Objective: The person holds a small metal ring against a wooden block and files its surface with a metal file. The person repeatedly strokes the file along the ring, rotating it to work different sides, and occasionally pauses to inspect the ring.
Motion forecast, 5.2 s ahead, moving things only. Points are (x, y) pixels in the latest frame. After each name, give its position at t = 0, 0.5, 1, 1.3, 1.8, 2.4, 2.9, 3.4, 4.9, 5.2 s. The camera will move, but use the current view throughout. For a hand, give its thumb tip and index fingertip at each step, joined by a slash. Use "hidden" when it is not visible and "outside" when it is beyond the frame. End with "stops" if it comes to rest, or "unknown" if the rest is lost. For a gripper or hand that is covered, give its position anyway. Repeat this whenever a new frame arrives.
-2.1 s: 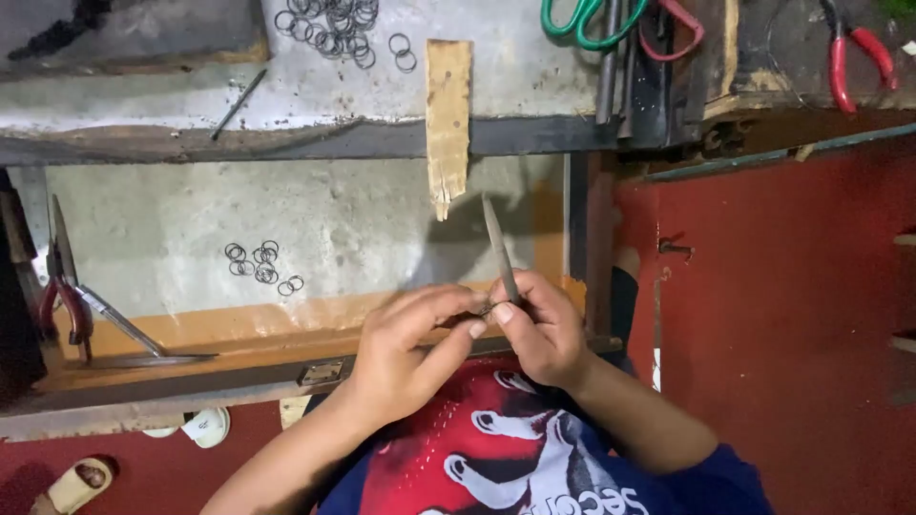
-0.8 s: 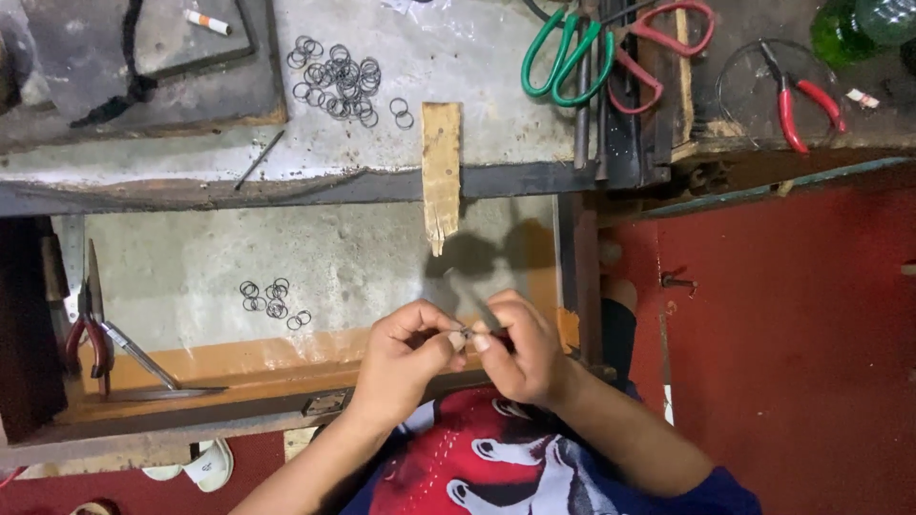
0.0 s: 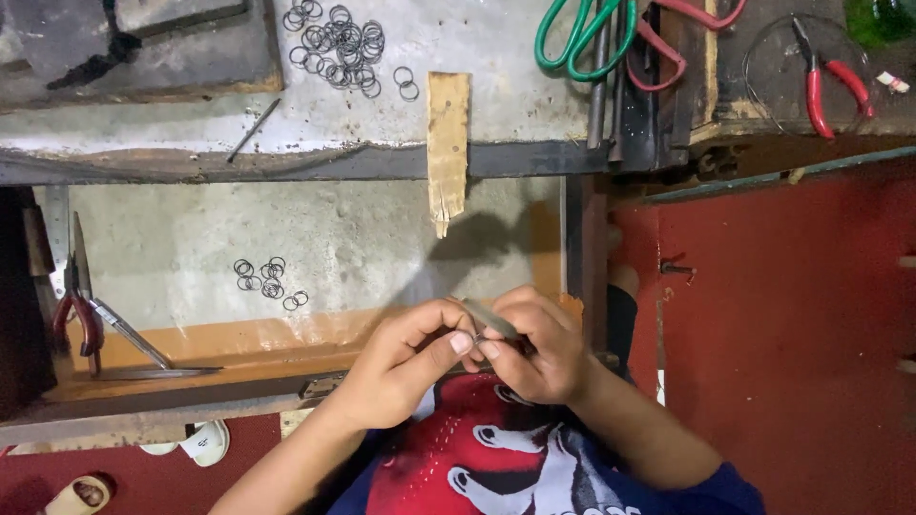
metal hand file: (495, 322) (483, 349) (501, 329) (495, 317) (475, 244) (480, 247) (474, 251) (476, 260) (492, 264) (483, 264)
small dark metal ring: (477, 339) (473, 339) (476, 328) (475, 325) (437, 243) (438, 231) (442, 229) (440, 226) (443, 256) (447, 244)
left hand: (467, 339)/(477, 348) (461, 328)/(465, 350) (461, 338)/(462, 316) (468, 330)/(464, 319) (435, 247)/(436, 239) (435, 234)/(432, 226) (439, 235)/(432, 227) (436, 232)/(431, 224) (443, 260)/(442, 249) (445, 248)/(440, 241)
right hand: (492, 341)/(494, 331) (491, 347)/(488, 337) (496, 332)/(501, 321) (490, 329)/(495, 316) (500, 294)/(487, 258) (504, 295)/(493, 263) (501, 293)/(485, 265) (502, 301)/(489, 275) (514, 306)/(504, 278) (508, 309)/(498, 283)

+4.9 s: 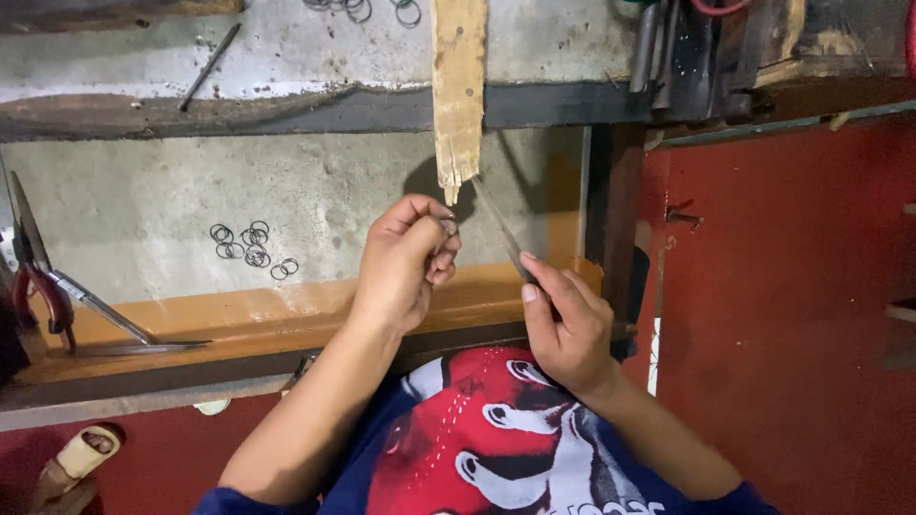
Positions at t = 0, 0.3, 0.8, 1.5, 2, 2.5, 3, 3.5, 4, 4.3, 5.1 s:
metal hand file: (505, 237) (495, 237) (489, 242) (504, 245) (496, 249) (523, 243) (507, 238) (498, 223) (489, 231) (490, 230) (496, 242)
small dark metal ring: (448, 226) (452, 211) (447, 204) (448, 209) (450, 207) (431, 198) (443, 192) (446, 193) (444, 183) stops
left hand: (448, 231)/(447, 218) (450, 217)/(444, 208) (448, 214)/(444, 207) (447, 216)/(446, 212) (445, 215)/(444, 211) (429, 207)/(427, 199) (437, 197)/(433, 187) (440, 197)/(433, 189) (437, 197)/(432, 185) (446, 197)/(445, 181) (438, 200)/(445, 189)
right hand: (530, 285)/(519, 254) (523, 288)/(512, 259) (518, 279)/(504, 258) (539, 289)/(525, 270) (537, 294)/(518, 273) (552, 292)/(537, 268) (534, 285)/(520, 255) (528, 273)/(511, 241) (524, 284)/(506, 259) (530, 285)/(510, 255) (532, 301)/(518, 268)

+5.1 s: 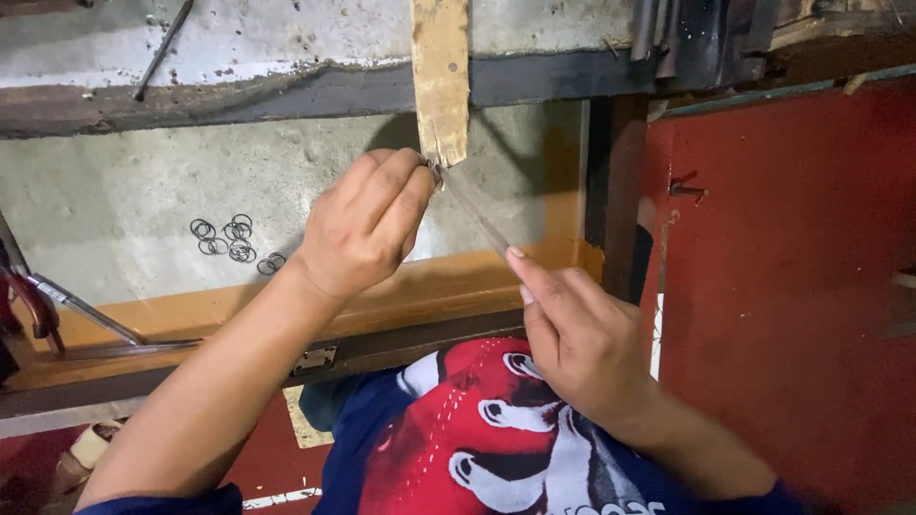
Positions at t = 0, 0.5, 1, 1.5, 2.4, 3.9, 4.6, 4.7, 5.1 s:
metal hand file: (488, 229) (486, 224) (479, 214) (443, 164) (443, 166) (464, 163) (479, 194) stops
left hand: (422, 187)/(430, 174) (420, 194)/(430, 177) (415, 199)/(432, 179) (415, 207)/(429, 179) (414, 190)/(431, 175) (409, 180)/(430, 171) (430, 190)/(427, 176) (427, 189)/(427, 179) (420, 190)/(431, 180)
right hand: (529, 291)/(512, 257) (531, 286)/(506, 253) (522, 283)/(501, 250) (498, 236)/(464, 200) (510, 235)/(469, 196) (514, 231)/(490, 187) (520, 262)/(507, 219) (519, 262)/(506, 220) (525, 268)/(508, 226)

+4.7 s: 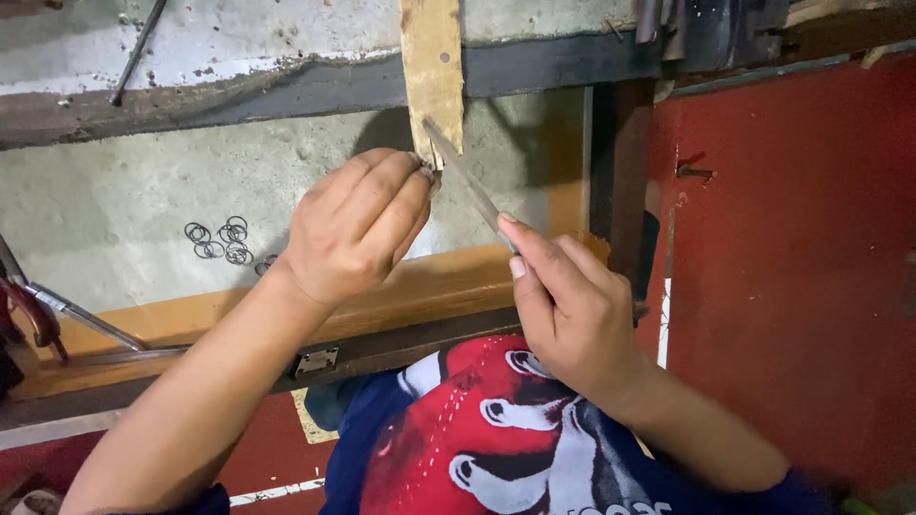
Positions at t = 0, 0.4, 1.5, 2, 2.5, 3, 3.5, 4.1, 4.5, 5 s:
metal hand file: (478, 192) (480, 198) (461, 191) (438, 163) (419, 139) (418, 132) (444, 157) (435, 156) (473, 182) (470, 200)
right hand: (521, 261)/(507, 218) (528, 267)/(509, 225) (527, 254)/(489, 220) (513, 234)/(468, 192) (502, 209)/(451, 170) (498, 205)/(453, 162) (513, 228)/(477, 183) (507, 225)/(466, 185) (519, 253)/(503, 207) (511, 264)/(489, 225)

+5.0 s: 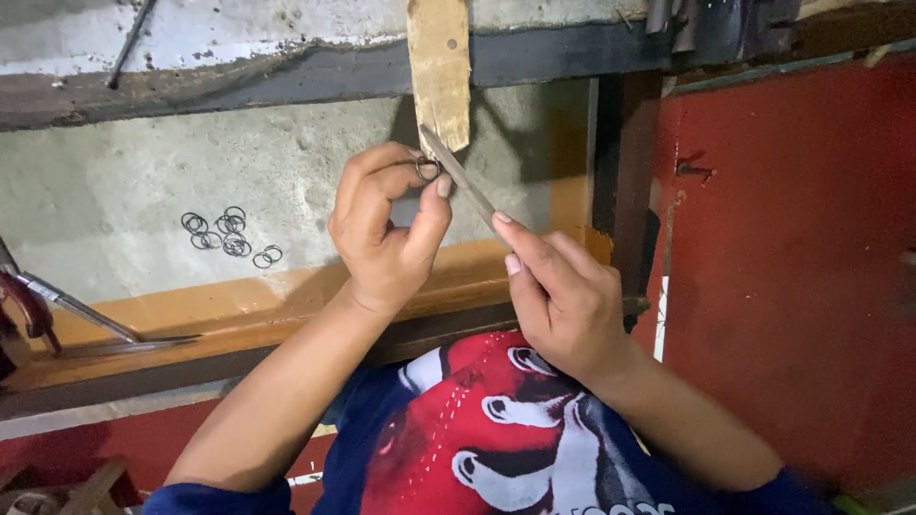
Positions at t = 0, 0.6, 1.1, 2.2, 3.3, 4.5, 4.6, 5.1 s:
metal hand file: (474, 193) (497, 205) (491, 213) (498, 205) (485, 194) (431, 170) (431, 169) (442, 174)
small dark metal ring: (428, 169) (419, 179) (433, 189) stops
left hand: (440, 176)/(428, 179) (424, 190)/(419, 195) (441, 190)/(443, 200) (436, 190)/(441, 197) (431, 185)/(429, 200) stops
right hand: (514, 258)/(493, 218) (532, 262)/(514, 224) (531, 270)/(514, 236) (548, 237)/(523, 219) (545, 230)/(514, 211) (501, 201)/(460, 184) (501, 200)/(465, 182) (515, 212)/(479, 190)

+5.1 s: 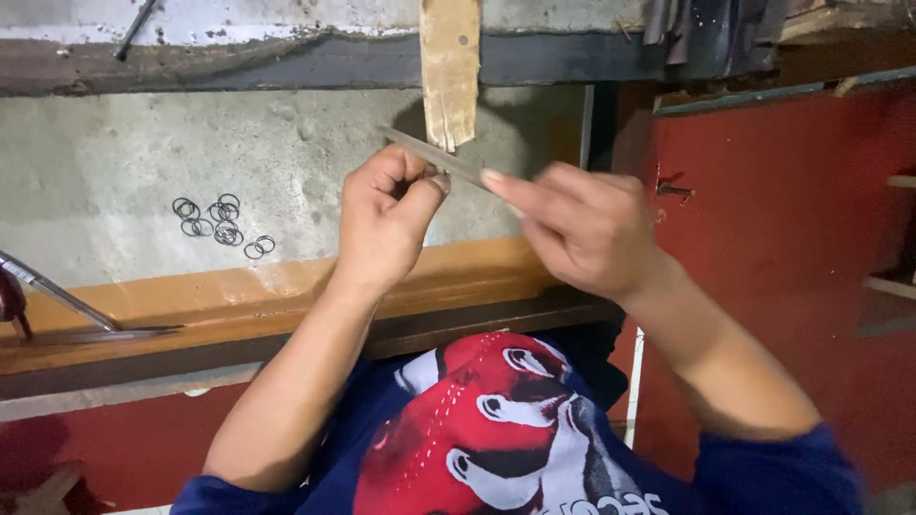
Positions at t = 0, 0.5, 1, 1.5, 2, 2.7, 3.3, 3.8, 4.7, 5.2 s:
metal hand file: (452, 164) (460, 167) (470, 177) (496, 187) (500, 191) (457, 175) (435, 167) (436, 158) (482, 188) (493, 189)
left hand: (435, 180)/(429, 194) (439, 178)/(435, 190) (442, 179)/(438, 191) (443, 184)/(445, 187) stops
right hand: (521, 205)/(489, 182) (520, 207)/(490, 182) (530, 215)/(500, 193) (548, 221)/(518, 195) (546, 217)/(524, 193) (520, 209)/(488, 190) (502, 196)/(467, 176) (505, 194)/(473, 168) (533, 219)/(506, 194) (542, 225)/(515, 198)

